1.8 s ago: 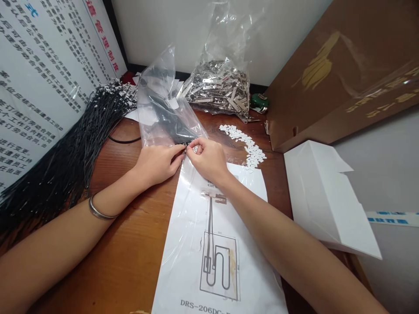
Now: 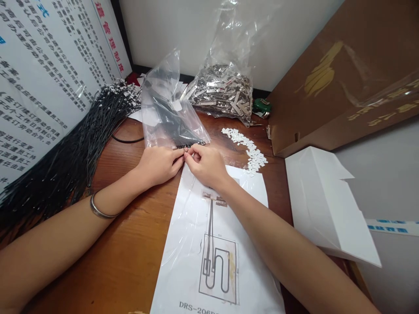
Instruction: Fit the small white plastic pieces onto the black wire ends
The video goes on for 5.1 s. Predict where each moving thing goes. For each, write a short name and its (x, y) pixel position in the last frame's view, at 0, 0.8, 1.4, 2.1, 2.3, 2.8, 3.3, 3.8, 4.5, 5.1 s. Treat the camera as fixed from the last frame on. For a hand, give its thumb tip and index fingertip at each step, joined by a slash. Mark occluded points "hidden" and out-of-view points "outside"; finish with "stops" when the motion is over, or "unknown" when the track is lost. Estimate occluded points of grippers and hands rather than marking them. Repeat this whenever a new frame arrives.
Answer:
thin black wire: hidden hidden hidden (177, 157) (188, 152) (210, 130) (229, 237) (204, 270) (183, 215) (182, 217)
left hand: (183, 157)/(182, 157) (183, 159)/(185, 156) (182, 156)/(180, 145) (181, 156)/(178, 143) (181, 151)/(173, 148) (188, 150)/(184, 148) (245, 275)/(232, 294) (206, 207)/(196, 218) (207, 163)/(205, 163) (210, 161)/(207, 166)
right hand: (187, 155)/(189, 162) (189, 154)/(190, 159) (189, 156)/(191, 164) (185, 170)/(188, 176) (192, 157)/(195, 167) (251, 101)/(240, 120) (235, 131)/(236, 144) (210, 191)/(214, 195) (231, 129)/(227, 137) (203, 152)/(203, 152)

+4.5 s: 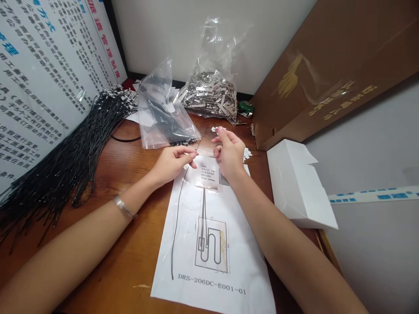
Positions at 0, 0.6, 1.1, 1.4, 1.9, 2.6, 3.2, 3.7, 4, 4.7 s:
thin black wire: (179, 202) (178, 202) (177, 205) (173, 207) (184, 208) (176, 213) (168, 218) (171, 222) (178, 219) (179, 214)
small white plastic piece: hidden hidden hidden hidden hidden hidden hidden (217, 137) (195, 143) (191, 145)
left hand: (197, 154)/(197, 157) (200, 153)/(198, 158) (198, 170)/(195, 176) (195, 173)/(189, 182) (195, 154)/(186, 162) (195, 149)/(189, 155) (193, 155)/(195, 158) (196, 155)/(192, 160) (194, 153)/(190, 154) (194, 150)/(189, 153)
right hand: (216, 125)/(215, 133) (194, 145)/(194, 147) (206, 146)/(203, 147) (208, 146)/(205, 151) (195, 148)/(198, 156) (224, 139)/(220, 139) (227, 141)/(225, 140) (218, 139)/(213, 141) (194, 141)/(193, 147) (193, 144)/(191, 148)

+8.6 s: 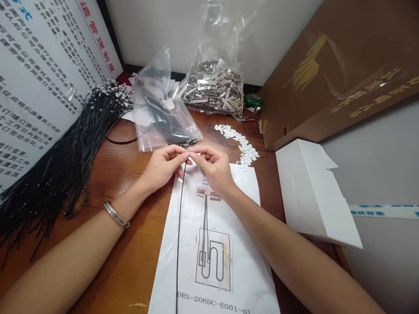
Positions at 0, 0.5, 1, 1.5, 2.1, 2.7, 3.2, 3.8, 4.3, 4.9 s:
left hand: (197, 155)/(190, 158) (197, 159)/(191, 156) (197, 155)/(193, 157) (197, 155)/(188, 155) (200, 158)/(187, 157) (200, 160)/(192, 164) (199, 167)/(194, 168) (199, 162)/(195, 168) (196, 161)/(194, 166) (193, 165)/(194, 172)
right hand: (189, 153)/(189, 155) (194, 151)/(195, 153) (198, 148)/(198, 150) (196, 147)/(197, 150) (196, 148)/(196, 150) (191, 157)/(189, 156) (195, 151)/(193, 150) (194, 153)/(193, 154) stops

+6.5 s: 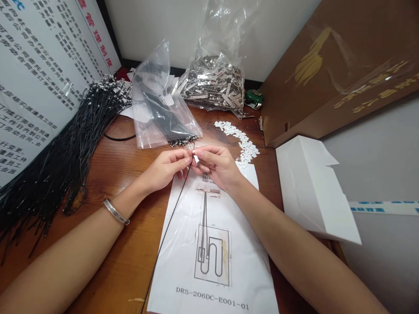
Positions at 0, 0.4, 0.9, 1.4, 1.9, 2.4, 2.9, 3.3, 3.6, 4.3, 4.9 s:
thin black wire: (166, 230) (166, 232) (160, 232) (150, 232) (151, 232) (150, 232) (150, 232) stops
small white plastic piece: (196, 158) (195, 157) (195, 153) (194, 153) (194, 152) (193, 152) stops
left hand: (200, 159)/(193, 169) (199, 162)/(192, 164) (196, 158)/(196, 168) (197, 157)/(194, 167) (199, 156)/(193, 162) (198, 154)/(192, 158) (197, 154)/(190, 159) (197, 152)/(191, 157) (200, 155)/(194, 157) (199, 154)/(190, 157) (200, 154)/(189, 157)

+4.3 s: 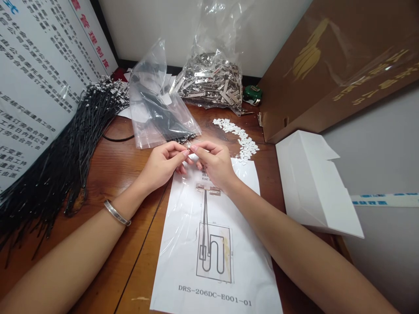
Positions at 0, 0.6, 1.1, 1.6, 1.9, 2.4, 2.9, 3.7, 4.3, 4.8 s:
thin black wire: (147, 233) (147, 232) (147, 233) (146, 234) (145, 234) (142, 235) (141, 236) (141, 237) (141, 238) (138, 238)
left hand: (197, 152)/(189, 155) (198, 152)/(188, 155) (197, 152)/(187, 156) (193, 151)/(187, 154) (192, 151)/(187, 156) (191, 155)/(187, 159) (199, 159)/(188, 163) stops
right hand: (190, 146)/(189, 150) (189, 147)/(189, 150) (190, 147)/(189, 150) (190, 149)/(189, 152) (189, 149)/(190, 152) (189, 152)/(194, 154) (193, 157)/(196, 159) (193, 154)/(196, 157) (191, 156)/(196, 159) (189, 156)/(196, 159)

